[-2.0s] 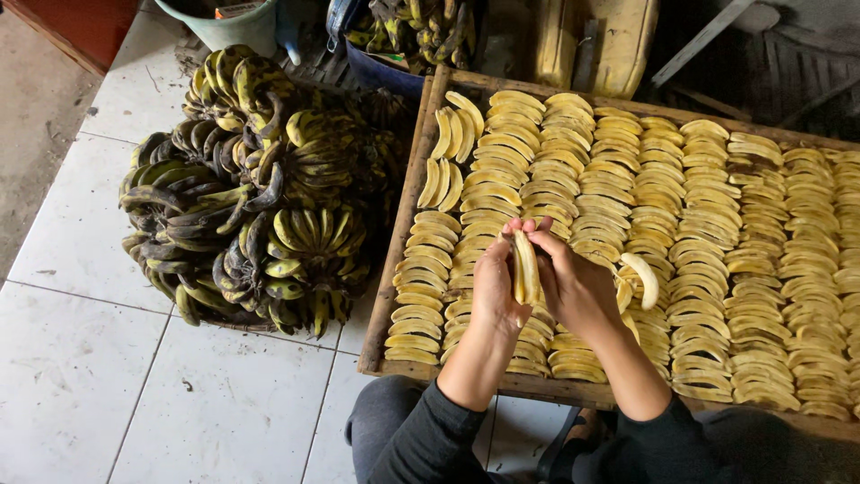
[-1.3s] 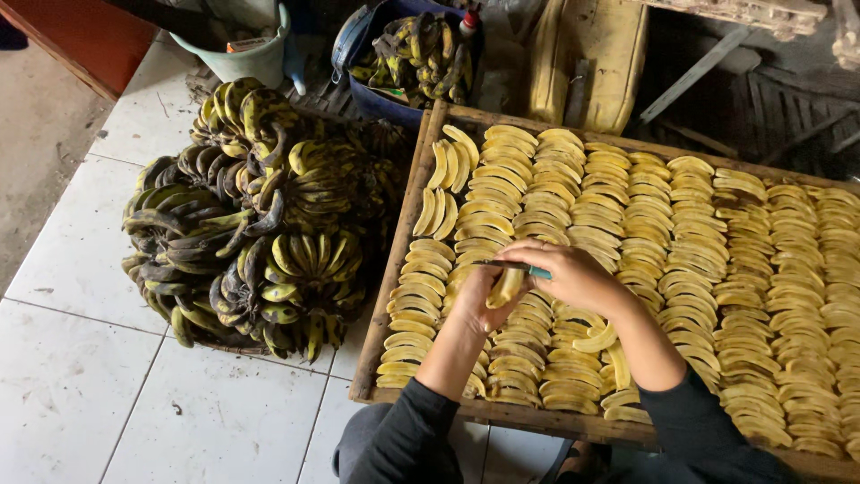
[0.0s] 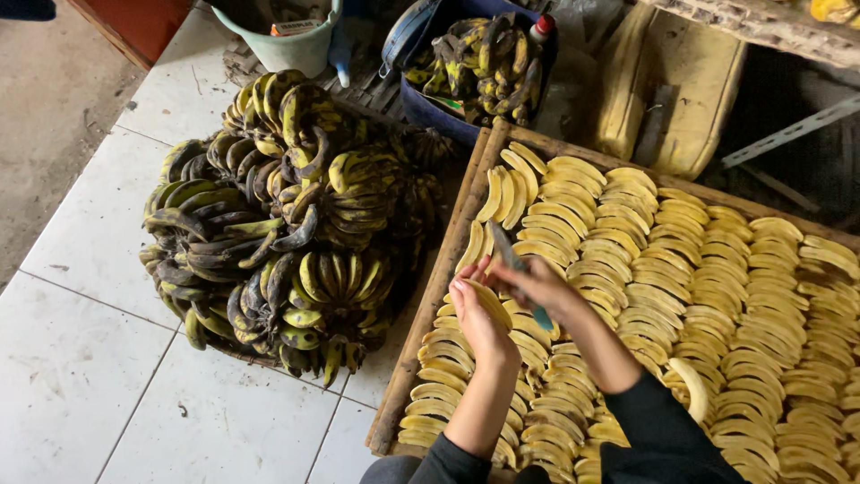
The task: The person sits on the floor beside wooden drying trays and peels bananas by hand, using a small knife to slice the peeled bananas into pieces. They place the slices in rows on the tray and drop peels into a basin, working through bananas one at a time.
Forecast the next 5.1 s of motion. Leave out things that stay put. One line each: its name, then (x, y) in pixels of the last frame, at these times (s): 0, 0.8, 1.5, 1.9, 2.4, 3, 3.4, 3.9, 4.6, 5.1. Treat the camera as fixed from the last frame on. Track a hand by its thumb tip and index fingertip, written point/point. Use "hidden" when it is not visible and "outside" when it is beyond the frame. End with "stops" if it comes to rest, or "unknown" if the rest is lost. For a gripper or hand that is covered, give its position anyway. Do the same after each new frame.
small knife with turquoise handle: (521, 278) (545, 139) (547, 137) (547, 155) (615, 239) (656, 401) (675, 399) (697, 419) (592, 387) (675, 392)
banana slice: (489, 304) (526, 140) (525, 149) stops
thick peeled banana piece: hidden hidden hidden hidden hidden (649, 385) (654, 375) (665, 377) (561, 349) (575, 324)
left hand: (462, 280)/(476, 268) (480, 276)/(482, 264) (485, 279)/(479, 269) (481, 282)/(472, 273) (484, 286)/(477, 280) (514, 293)/(513, 287) (540, 298)/(535, 297) (641, 411)/(634, 396) (555, 381)/(543, 367) (577, 358)/(572, 345)
right hand: (499, 263)/(499, 274) (523, 138)/(538, 134) (538, 135)/(544, 130) (530, 158)/(540, 157) (592, 231)/(593, 225) (628, 384)/(650, 412) (642, 378)/(651, 390) (660, 399)/(667, 397) (571, 369)/(567, 372) (646, 374)/(669, 381)

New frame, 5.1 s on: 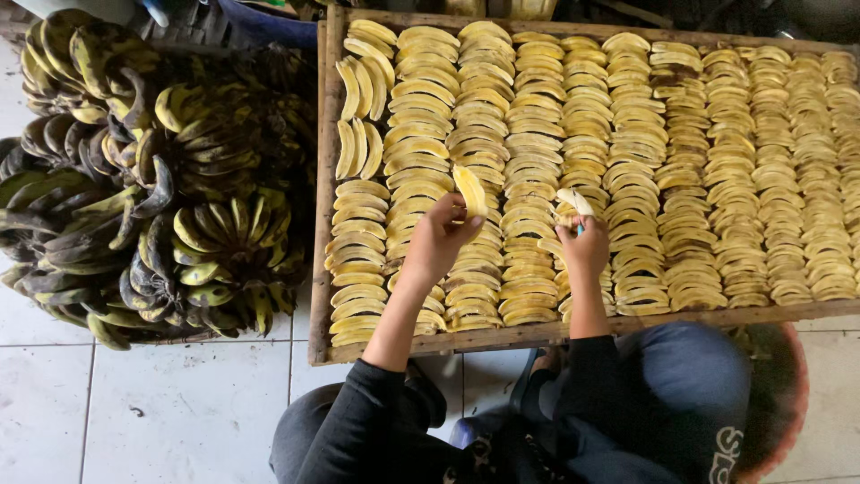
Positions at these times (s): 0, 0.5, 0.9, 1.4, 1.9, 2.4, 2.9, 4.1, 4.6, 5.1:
small knife with turquoise handle: (580, 226) (620, 188) (439, 159) (500, 193) (597, 225) (590, 216) (587, 241) (736, 311) (783, 412) hidden
whole peeled banana: (578, 204) (578, 204) (578, 204) (578, 204) (578, 204) (574, 202) (577, 249) (807, 317) (816, 419) (691, 435)
thick peeled banana piece: (470, 191) (404, 156) (299, 140) (370, 144) (456, 154) (511, 191) (520, 208) (658, 244) (711, 377) (638, 417)
long curved banana slice: (552, 249) (552, 249) (552, 249) (552, 249) (552, 249) (552, 249) (575, 263) outside outside (715, 436)
left hand: (480, 220)/(474, 212) (426, 173)/(418, 167) (328, 150)/(317, 145) (397, 161)/(393, 155) (474, 178)/(470, 171) (525, 214)/(511, 198) (533, 215)/(531, 215) (666, 251)/(657, 263) (708, 377)/(699, 383) (652, 380)/(637, 375)
right hand: (554, 220)/(575, 219) (587, 179)/(596, 173) (403, 157)/(408, 150) (473, 186)/(476, 181) (572, 221)/(579, 220) (566, 209)/(586, 198) (559, 247)/(575, 240) (677, 293)/(685, 275) (722, 402)/(722, 389) (636, 428)/(654, 428)

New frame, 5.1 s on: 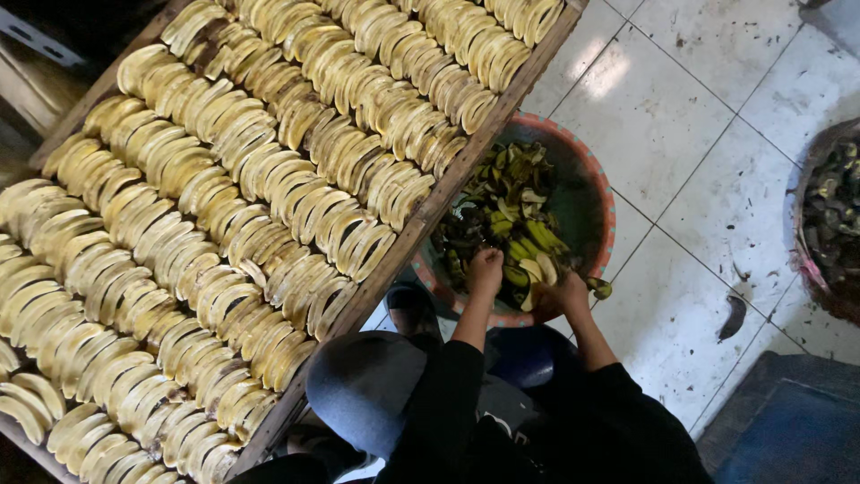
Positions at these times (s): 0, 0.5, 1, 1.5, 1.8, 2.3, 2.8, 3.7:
wooden drying tray of banana slices: (235, 181) (235, 181) (235, 181) (235, 181) (235, 181) (235, 181) (283, 196) (258, 217)
left hand: (504, 243)/(498, 246) (502, 246)/(497, 248) (474, 239)/(474, 238) (302, 253)/(293, 240) (326, 350)/(319, 359) (320, 390)/(319, 396) (317, 384)/(340, 383) (310, 381)/(313, 381)
right hand: (533, 282)/(549, 265) (533, 278)/(554, 258) (523, 216)/(525, 192) (404, 251)/(403, 245) (373, 274)/(377, 273) (369, 318)/(367, 313) (353, 342)/(339, 338) (404, 330)/(409, 328)

